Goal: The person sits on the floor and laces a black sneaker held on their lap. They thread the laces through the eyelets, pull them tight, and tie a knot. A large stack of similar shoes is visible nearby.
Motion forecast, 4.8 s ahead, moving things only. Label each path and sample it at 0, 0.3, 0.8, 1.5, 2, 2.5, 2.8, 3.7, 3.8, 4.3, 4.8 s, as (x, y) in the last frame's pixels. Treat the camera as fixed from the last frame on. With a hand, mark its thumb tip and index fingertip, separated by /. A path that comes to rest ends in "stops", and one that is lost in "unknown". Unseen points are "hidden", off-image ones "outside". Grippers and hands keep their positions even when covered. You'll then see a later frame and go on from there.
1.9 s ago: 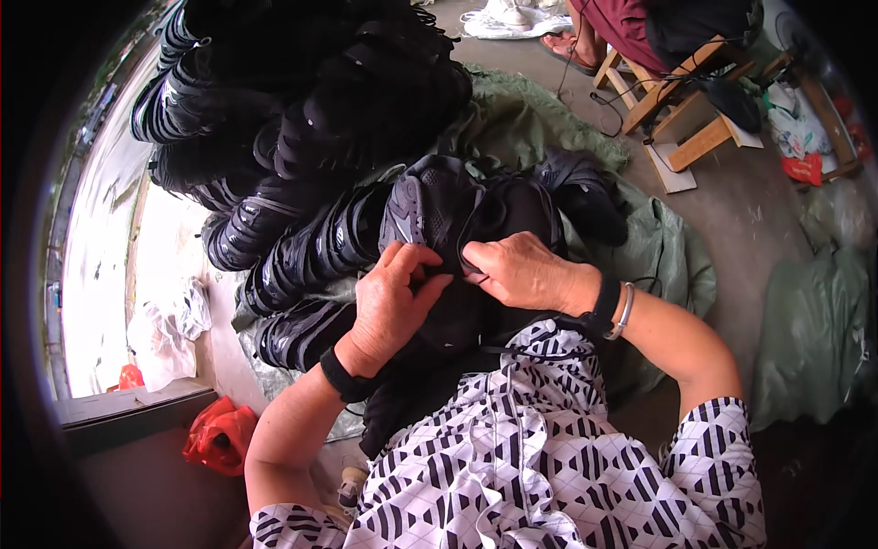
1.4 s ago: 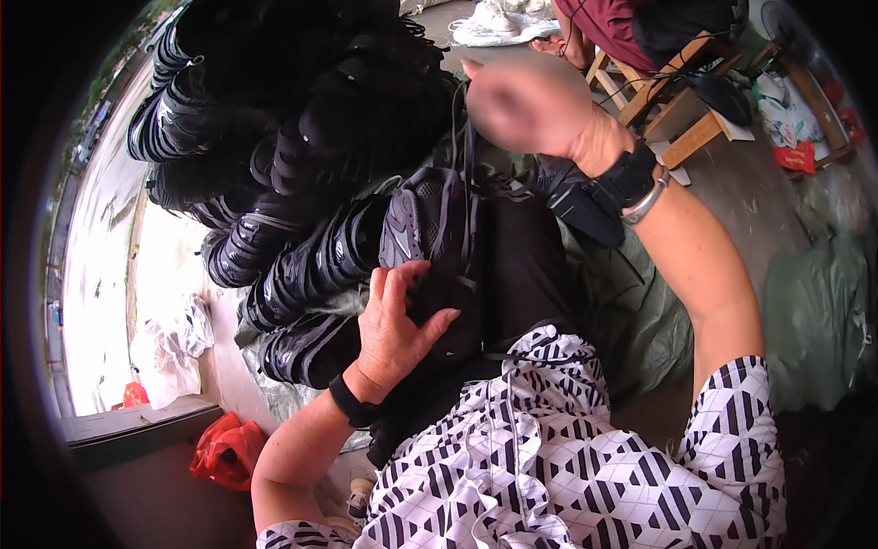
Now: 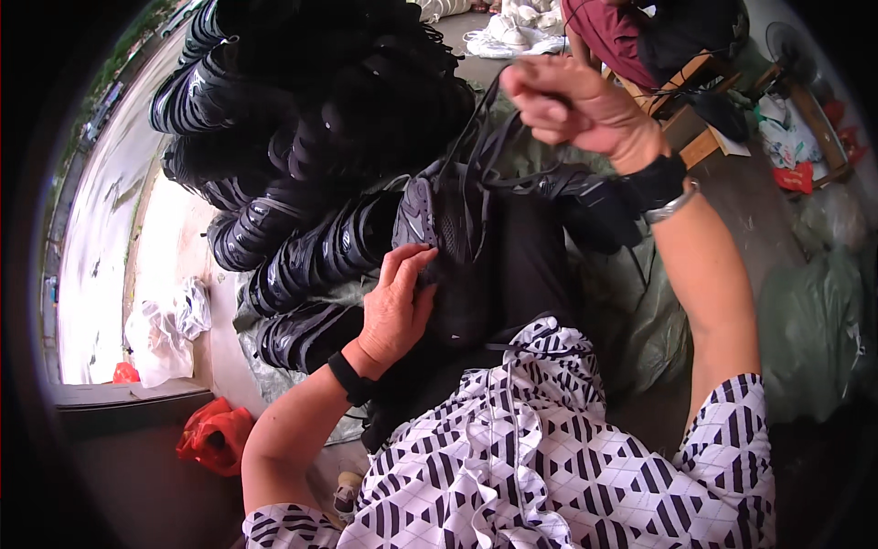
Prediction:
flat black shoelace: (473, 158) (556, 163) (552, 209) (475, 274) (454, 274) (453, 276) (457, 276) (451, 275) (451, 276) (452, 265) (442, 270)
left hand: (427, 292)/(433, 253) (427, 287)/(437, 254) (463, 248)/(465, 244) (123, 321)/(128, 314) (385, 250)/(390, 233) (409, 265)/(409, 279) (401, 257)/(409, 261) (417, 254)/(413, 269) (419, 254)/(412, 268) (419, 254)/(420, 238) (410, 261)/(423, 241)
right hand: (514, 67)/(511, 96) (735, 32)/(710, 120) (664, 170)/(665, 166) (761, 340)/(762, 338) (519, 238)/(497, 214) (520, 229)/(510, 230) (509, 255)/(502, 250) (481, 270)/(494, 263) (484, 284)/(499, 277) (500, 261)/(505, 253) (488, 270)/(478, 250)

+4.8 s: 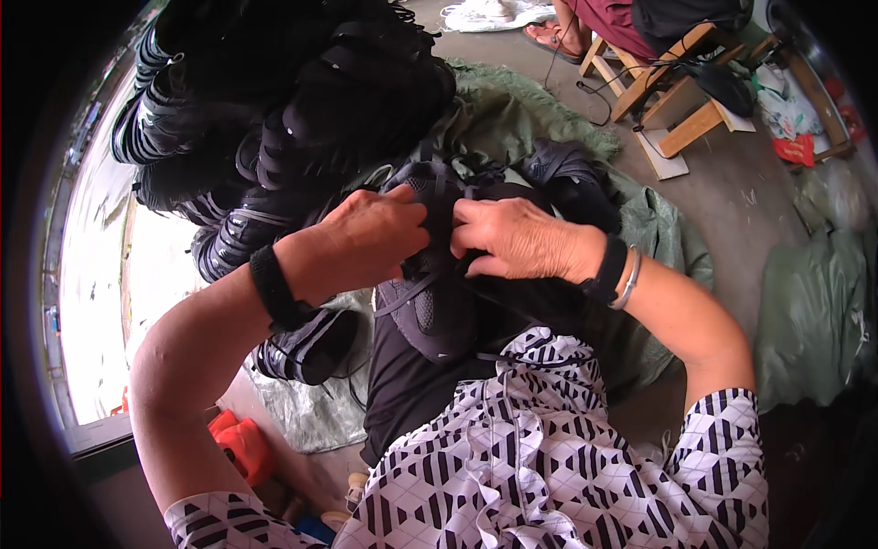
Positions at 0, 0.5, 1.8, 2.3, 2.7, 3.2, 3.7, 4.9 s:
flat black shoelace: (428, 279) (419, 290) (414, 289) (417, 263) (423, 269) (440, 264) (446, 253) (454, 242)
left hand: (392, 272)/(404, 250) (414, 276)/(399, 264) (397, 205)/(394, 214) (153, 233)/(164, 228) (153, 275)/(157, 280) (413, 290)/(405, 277) (406, 286)/(415, 259) (413, 256)/(396, 257)
right hand: (477, 274)/(465, 253) (471, 276)/(462, 260) (472, 284)/(461, 261) (647, 171)/(630, 173) (695, 181)/(688, 176) (503, 227)/(501, 239) (513, 198)/(508, 214) (554, 166)/(559, 169)

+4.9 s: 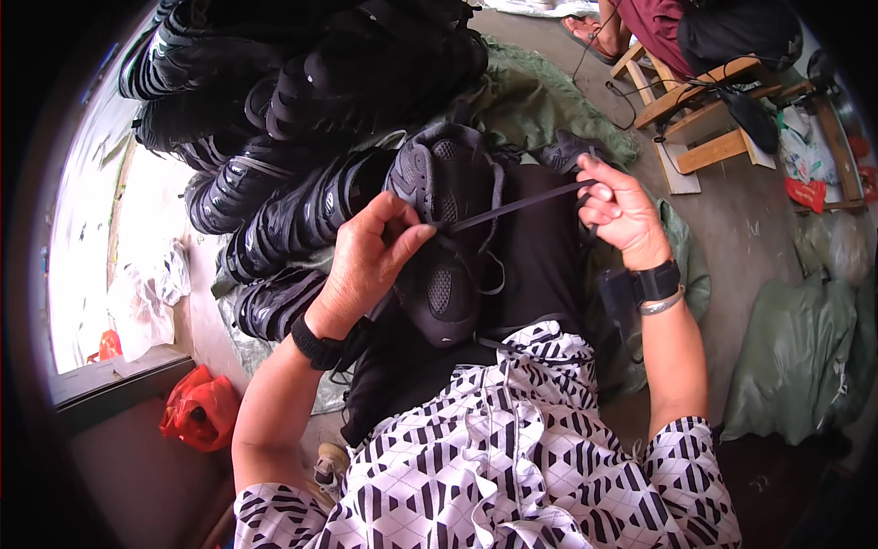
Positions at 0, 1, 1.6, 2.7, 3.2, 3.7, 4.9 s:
flat black shoelace: (473, 222) (452, 247) (435, 235) (439, 237) (442, 239) (439, 239) (446, 241)
left hand: (428, 231)/(410, 229) (394, 238)/(381, 234) (252, 170)/(257, 167) (321, 258)/(319, 222) (355, 278)/(342, 217) (355, 229)/(353, 197) (414, 223)/(403, 222)
right hand: (587, 163)/(591, 167) (506, 256)/(504, 262) (511, 222)/(501, 217) (523, 220)/(512, 213) (505, 238)/(510, 240) (491, 239)/(500, 236) (493, 238)/(504, 236)

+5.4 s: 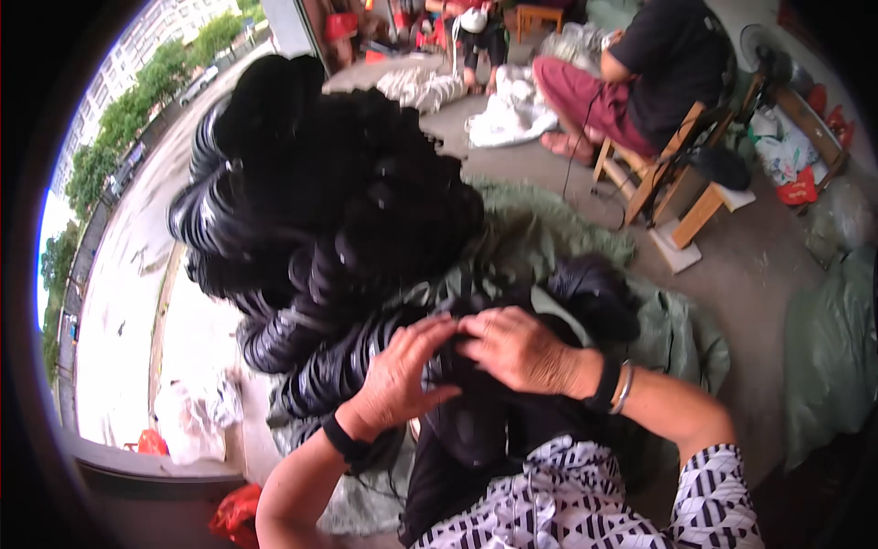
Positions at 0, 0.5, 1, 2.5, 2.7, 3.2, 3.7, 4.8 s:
flat black shoelace: (462, 384) (478, 383) (450, 392) (475, 399) (477, 397) (455, 398) (463, 375) (478, 368)
left hand: (449, 389)/(448, 325) (445, 386)/(443, 349) (450, 391)/(447, 381) (486, 380)/(490, 376) (493, 373)/(492, 373) (455, 346)/(456, 345) (212, 376)/(215, 377) (437, 377)/(426, 385)
right hand: (482, 365)/(469, 351) (457, 363)/(439, 341) (458, 349)/(447, 336) (517, 378)/(514, 352) (515, 376)/(512, 351) (453, 395)/(452, 383) (713, 283)/(707, 284) (555, 321)/(555, 322)

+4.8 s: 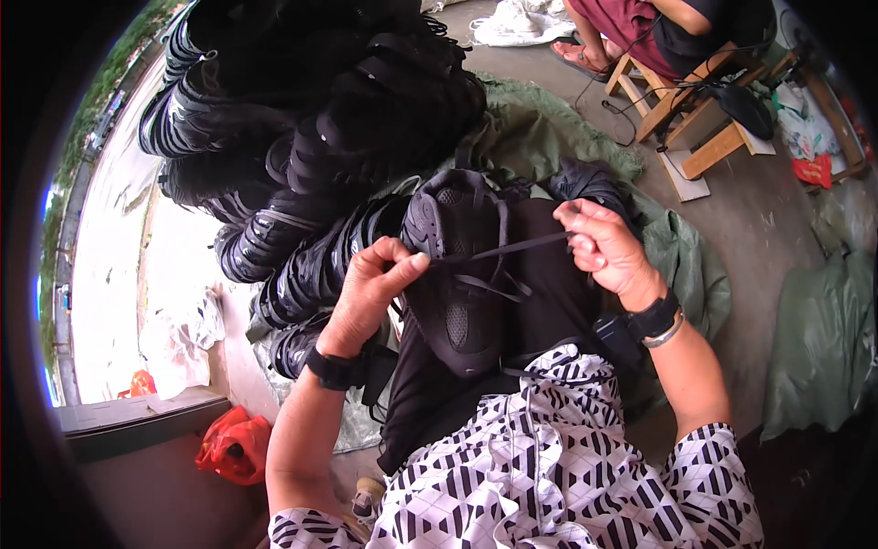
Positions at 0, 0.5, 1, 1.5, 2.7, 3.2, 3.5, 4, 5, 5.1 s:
flat black shoelace: (473, 259) (482, 257) (454, 267) (456, 268) (459, 267) (462, 273) stops
left hand: (425, 268)/(411, 277) (429, 266)/(416, 263) (408, 271)/(400, 269) (331, 218)/(333, 204) (387, 250)/(394, 245) (411, 268)/(415, 275) (406, 260)/(410, 272) (423, 269)/(420, 287) (433, 270)/(426, 257) (438, 268)/(426, 261)
right hand: (567, 214)/(566, 215) (646, 196)/(640, 198) (483, 285)/(501, 290) (524, 304)/(516, 289) (531, 225)/(518, 216) (513, 263)/(519, 262) (513, 263)/(522, 263) (511, 264)/(511, 264) (504, 266)/(500, 257) (499, 265)/(497, 254)

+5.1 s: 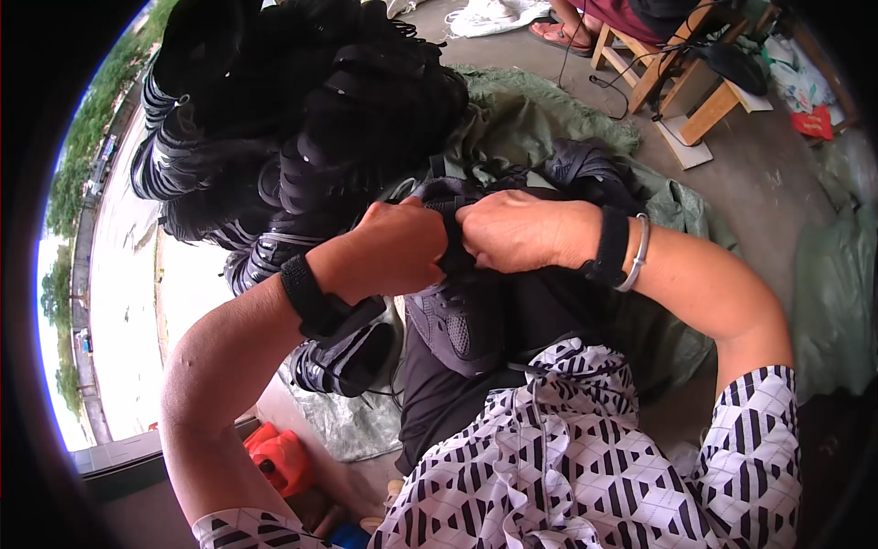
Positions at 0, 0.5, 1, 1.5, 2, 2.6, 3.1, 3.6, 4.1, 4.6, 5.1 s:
flat black shoelace: (450, 277) (449, 271) (452, 265) (456, 263) (455, 260) (475, 253) stops
left hand: (430, 271)/(418, 266) (434, 241)/(441, 242) (440, 248)/(448, 236) (439, 265)/(447, 244) (442, 249)/(440, 240) (430, 242)/(430, 243) (432, 249)/(429, 246) (427, 246)/(417, 244) (443, 242)/(451, 229) (437, 245)/(450, 226) (448, 248)/(454, 235)
right hand: (491, 260)/(489, 249) (476, 248)/(481, 240) (482, 253)/(482, 247) (479, 250)/(480, 245) (475, 252)/(478, 245) (535, 204)/(528, 210) (529, 215)/(517, 218) (535, 215)/(522, 217) (537, 212)/(522, 215) (540, 207)/(525, 211) (541, 206)/(525, 208)

